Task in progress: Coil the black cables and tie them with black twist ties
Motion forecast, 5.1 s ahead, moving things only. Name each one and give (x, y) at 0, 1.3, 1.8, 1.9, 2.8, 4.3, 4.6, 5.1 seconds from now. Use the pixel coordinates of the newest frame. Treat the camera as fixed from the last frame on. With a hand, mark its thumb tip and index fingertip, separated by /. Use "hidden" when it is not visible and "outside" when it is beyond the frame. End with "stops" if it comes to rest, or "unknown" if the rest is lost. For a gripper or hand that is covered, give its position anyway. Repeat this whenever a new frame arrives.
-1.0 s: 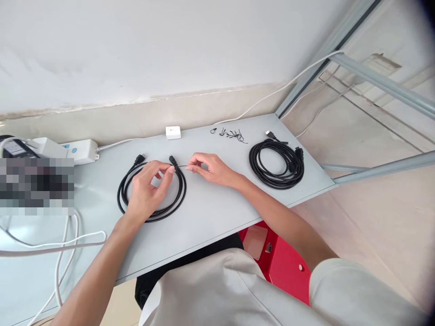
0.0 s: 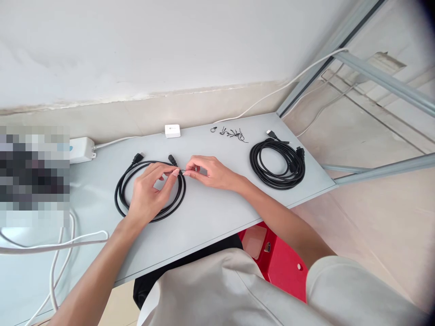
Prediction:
coiled black cable: (150, 190) (150, 190) (150, 190) (150, 190) (150, 190) (150, 190) (151, 189) (171, 192)
black twist tie: (181, 170) (212, 122) (213, 130) (213, 130) (183, 172) (235, 127) hidden hidden
left hand: (178, 173)/(180, 174) (170, 168)/(173, 166) (171, 171)/(175, 168) (172, 171)/(176, 169) (180, 175)/(180, 176) (154, 162)/(154, 157) (141, 166)/(127, 163) (159, 169)/(158, 169)
right hand: (185, 176)/(191, 176) (217, 128)/(219, 133) (220, 137)/(220, 138) (220, 137)/(222, 139) (185, 174)/(188, 177) (235, 122)/(237, 123) (204, 142)/(207, 146) (187, 181)/(192, 170)

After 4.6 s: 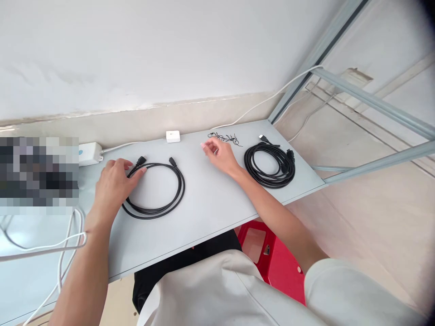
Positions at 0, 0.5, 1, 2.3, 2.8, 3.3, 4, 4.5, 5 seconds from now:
coiled black cable: (152, 190) (171, 191) (177, 188) (265, 164) (251, 170) stops
left hand: (144, 168)/(132, 165) (161, 169)/(160, 170) (162, 167)/(162, 162) (249, 157)/(252, 154) (205, 155)/(202, 154) (162, 156)/(157, 165) (162, 161)/(148, 176) stops
right hand: (201, 145)/(205, 149) (187, 180)/(191, 171) (191, 177)/(194, 173) (278, 154)/(284, 157) (264, 131)/(268, 135) (186, 151)/(202, 157) (178, 187)/(189, 190) stops

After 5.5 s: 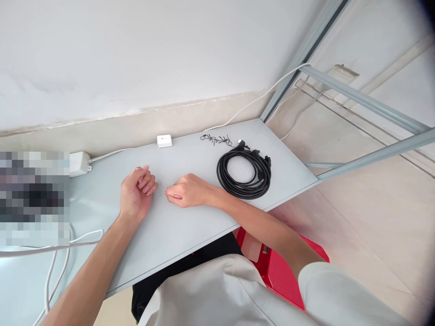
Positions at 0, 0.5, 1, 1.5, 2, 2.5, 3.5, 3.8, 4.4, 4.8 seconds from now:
right hand: (170, 194)/(182, 198) (170, 194)/(182, 198) (171, 193)/(181, 198) (170, 194)/(182, 198) (171, 193)/(181, 198) (171, 193)/(181, 198) (171, 193)/(182, 198) (171, 193)/(182, 197) (216, 189)/(220, 178) (232, 184)/(230, 178)

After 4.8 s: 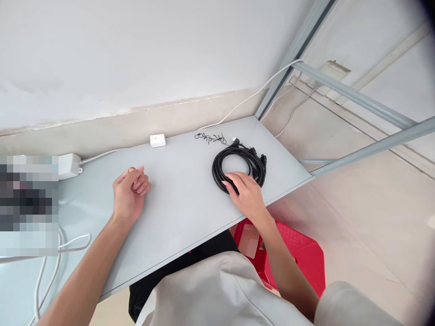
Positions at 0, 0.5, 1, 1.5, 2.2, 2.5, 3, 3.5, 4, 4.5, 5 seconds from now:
coiled black cable: (239, 168) (239, 168) (242, 167) (254, 148) (183, 148) (91, 147) (148, 171) (156, 177) (167, 190) (168, 191) (173, 197)
left hand: (147, 169)/(131, 186) (148, 169)/(132, 187) (148, 169)/(133, 186) (151, 170)/(137, 187) (162, 177)/(173, 170) (94, 153)/(148, 157) (107, 151)/(136, 160) (136, 163)/(133, 161) (147, 177)/(141, 181) (147, 173)/(148, 171) (150, 183)/(149, 182)
right hand: (227, 183)/(225, 176) (233, 175)/(234, 172) (256, 154)/(260, 151) (278, 120)/(274, 128) unknown

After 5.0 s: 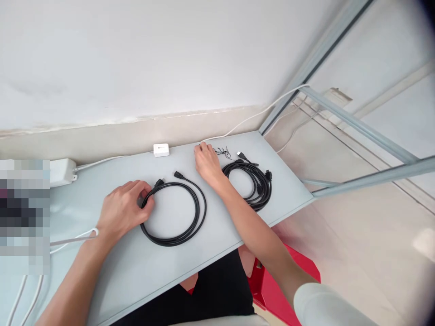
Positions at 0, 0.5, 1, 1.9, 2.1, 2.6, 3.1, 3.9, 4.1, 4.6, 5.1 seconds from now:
black twist tie: (199, 147) (196, 147) (194, 149) (189, 155) (173, 152) (149, 179) (149, 177) (149, 179) (156, 175) (146, 184) (148, 186)
left hand: (149, 197)/(148, 195) (153, 196)/(150, 196) (154, 196)/(151, 196) (147, 191)/(146, 191) (150, 189)/(150, 180) (148, 184)/(147, 185) (149, 183)/(147, 184) (150, 182)/(140, 174) (155, 193)/(142, 191) (147, 188)/(142, 187) (140, 177)/(145, 180)
right hand: (202, 156)/(195, 155) (195, 155)/(191, 154) (196, 157)/(190, 162) (189, 159)/(189, 160) (174, 157)/(174, 157) (148, 186)/(147, 179) (151, 184)/(145, 181) (149, 181)/(153, 183) (155, 176)/(158, 178) (155, 185)/(148, 186) (154, 189)/(148, 192)

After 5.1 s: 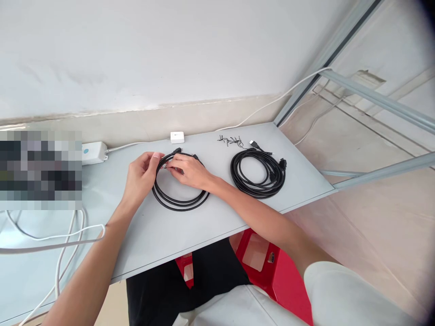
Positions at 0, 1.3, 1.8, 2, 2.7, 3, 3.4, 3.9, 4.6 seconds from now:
left hand: (160, 154)/(164, 160) (163, 161)/(162, 160) (160, 163)/(163, 162) (162, 164)/(164, 163) (164, 166)/(168, 165) (164, 163)/(166, 163) (167, 165)/(168, 164) (167, 169)/(166, 168) (168, 167)/(166, 169)
right hand: (171, 169)/(165, 172) (166, 166)/(167, 169) (169, 166)/(169, 165) (169, 171)/(168, 168) (171, 169)/(170, 170) (169, 168)/(172, 167) (169, 166)/(172, 165) stops

